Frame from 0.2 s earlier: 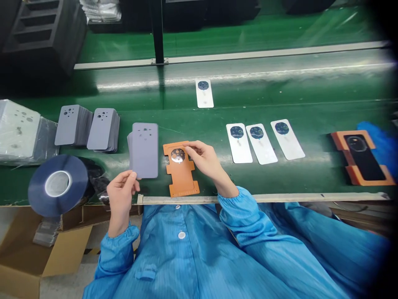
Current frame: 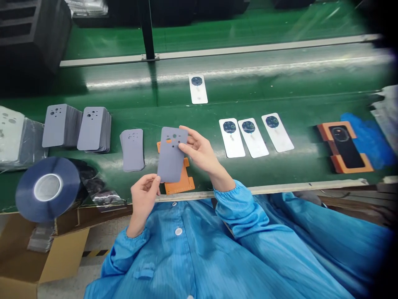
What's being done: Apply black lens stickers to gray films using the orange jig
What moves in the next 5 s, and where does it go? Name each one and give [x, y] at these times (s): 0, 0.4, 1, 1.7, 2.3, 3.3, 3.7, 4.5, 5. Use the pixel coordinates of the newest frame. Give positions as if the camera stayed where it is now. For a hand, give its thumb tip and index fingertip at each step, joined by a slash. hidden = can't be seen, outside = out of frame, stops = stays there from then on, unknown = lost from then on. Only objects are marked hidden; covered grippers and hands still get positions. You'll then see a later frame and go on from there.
round black lens sticker: [171, 152] [171, 152] [171, 152] [171, 152] [153, 154] [143, 88] [144, 90] [151, 89] [151, 89]
gray phone-shaped film: [172, 154] [175, 165] [175, 165] [175, 165] [158, 167] [146, 96] [147, 99] [155, 97] [155, 97]
left hand: [159, 177]/[159, 178] [179, 193]/[178, 175] [175, 191]/[180, 176] [179, 193]/[179, 179] [153, 171]/[154, 168] [119, 185]/[123, 179] [98, 195]/[104, 191] [122, 189]/[121, 181] [112, 187]/[116, 186]
right hand: [178, 145]/[177, 128] [179, 154]/[173, 141] [174, 160]/[167, 149] [180, 163]/[181, 152] [173, 174]/[169, 167] [156, 104]/[156, 100] [156, 106]/[157, 101] [123, 188]/[123, 192] [131, 181]/[121, 182]

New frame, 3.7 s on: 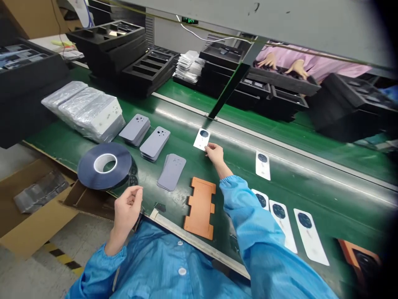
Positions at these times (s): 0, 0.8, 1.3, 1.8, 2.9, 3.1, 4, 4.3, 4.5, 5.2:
round black lens sticker: [204, 134] [255, 151] stops
gray phone-shaped film: [202, 140] [256, 158] stops
round black lens sticker: hidden [153, 190] [149, 187] [172, 189] [203, 192] stops
gray phone-shaped film: [172, 172] [172, 172] [172, 172] [172, 172] [172, 172] [172, 172] [172, 172] [172, 172] [172, 172] [185, 173]
left hand: [140, 190]/[141, 189] [154, 196]/[154, 189] [149, 190]/[149, 190] [168, 188]/[166, 188] [195, 199]/[199, 192] [196, 198]/[198, 191] [195, 200]/[198, 191] [194, 194]/[197, 192] [188, 188]/[187, 189] [183, 184]/[174, 181]
right hand: [205, 148]/[206, 144] [156, 196]/[152, 200] [163, 194]/[154, 190] [183, 187]/[177, 186] [210, 193]/[208, 188] [211, 193]/[208, 187] [215, 190]/[211, 184] [212, 189]/[205, 185] [213, 187]/[206, 186] [219, 186]/[215, 177]

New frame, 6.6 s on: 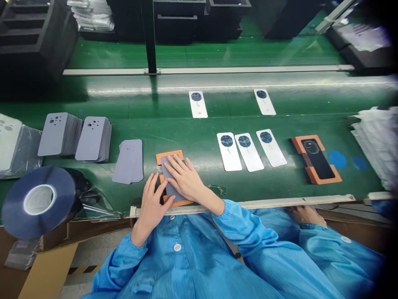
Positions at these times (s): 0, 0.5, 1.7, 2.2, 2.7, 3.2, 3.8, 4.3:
round black lens sticker: [171, 164] [171, 164] [125, 148] [141, 99] [142, 100] [156, 98] stops
gray phone-shaped film: [174, 178] [175, 178] [139, 157] [144, 108] [144, 109] [157, 106] stops
round black lens sticker: hidden hidden hidden hidden hidden [102, 194] [101, 194] [75, 203]
dark blue roll of stickers: [39, 199] [39, 199] [39, 199] [38, 203] [40, 203] [33, 206] stops
left hand: [171, 194]/[168, 179] [171, 194]/[168, 179] [117, 189]/[122, 182] [70, 223]/[77, 216] [96, 200]/[98, 194] [104, 198]/[104, 191] [101, 199]/[102, 194] [73, 210]/[74, 209]
right hand: [168, 178]/[164, 164] [175, 176]/[175, 159] [146, 159]/[143, 152] [141, 110]/[145, 109] [133, 124]/[133, 123] [108, 195]/[105, 199] [111, 194]/[103, 198] [112, 191]/[104, 193]

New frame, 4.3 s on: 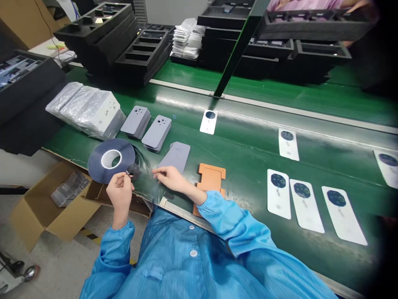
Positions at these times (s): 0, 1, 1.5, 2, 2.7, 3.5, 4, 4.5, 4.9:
round black lens sticker: [132, 172] [214, 178] stops
gray phone-shaped film: [174, 157] [174, 157] [174, 157] [174, 157] [174, 157] [174, 157] [175, 157] [214, 187] [214, 191]
left hand: [130, 176]/[130, 176] [197, 183]/[200, 182] [203, 187]/[206, 178] [204, 187]/[207, 178] [205, 185]/[209, 182] [191, 181]/[190, 176] [172, 167]/[165, 167] [205, 203]/[201, 189] [203, 216]/[214, 202]
right hand: [157, 176]/[150, 175] [222, 179]/[218, 176] [221, 178]/[216, 174] [221, 178]/[216, 173] [221, 179]/[214, 172] [230, 189]/[224, 184] [228, 188]/[223, 184] [227, 185]/[231, 165] [227, 188]/[226, 170]

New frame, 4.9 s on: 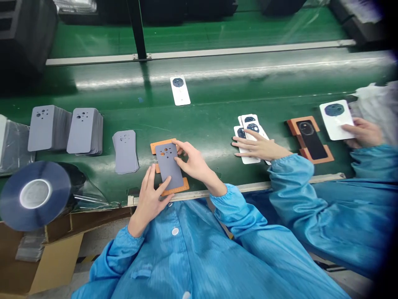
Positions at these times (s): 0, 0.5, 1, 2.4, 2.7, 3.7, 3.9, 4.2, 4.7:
round black lens sticker: [166, 153] [166, 153] hidden [150, 154] [138, 118] [129, 92] [137, 89] stops
gray phone-shaped film: [169, 166] [170, 166] [171, 167] [159, 168] [148, 131] [134, 100] [142, 98] stops
dark blue roll of stickers: [35, 194] [35, 194] [35, 194] [35, 194] [35, 194] [35, 194] [35, 194] [36, 198] [45, 205]
left hand: [170, 193]/[172, 177] [169, 191]/[172, 177] [170, 191]/[171, 180] [142, 170]/[142, 168] [130, 174]/[133, 171] [130, 182]/[136, 180] [120, 187]/[128, 184] [81, 205]/[81, 208] [136, 193]/[139, 200]
right hand: [178, 158]/[171, 142] [174, 161]/[168, 143] [162, 170]/[157, 155] [164, 174]/[158, 168] [149, 135]/[145, 131] [129, 99]/[133, 101] [128, 108]/[130, 110] [133, 149]/[134, 150] [121, 186]/[120, 181]

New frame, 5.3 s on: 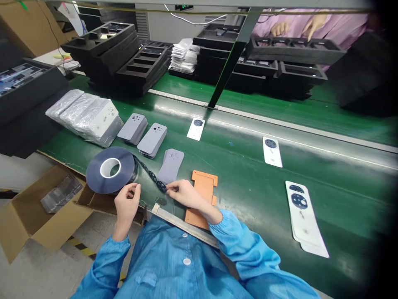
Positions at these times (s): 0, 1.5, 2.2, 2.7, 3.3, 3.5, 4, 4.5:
round black lens sticker: [162, 187] [206, 185] [206, 183] [205, 184] [205, 184] [206, 184] [203, 184] [202, 183]
left hand: [140, 186]/[139, 185] [195, 195]/[196, 185] [201, 196]/[200, 184] [200, 196]/[200, 184] [200, 199]/[203, 186] [197, 199]/[201, 186] [195, 198]/[198, 187] [194, 197]/[196, 187]
right hand: [169, 192]/[163, 192] [211, 182]/[209, 180] [211, 183]/[208, 177] [211, 183]/[206, 178] [211, 185]/[206, 179] [213, 185]/[207, 178] [226, 189]/[222, 182] [212, 192]/[207, 188]

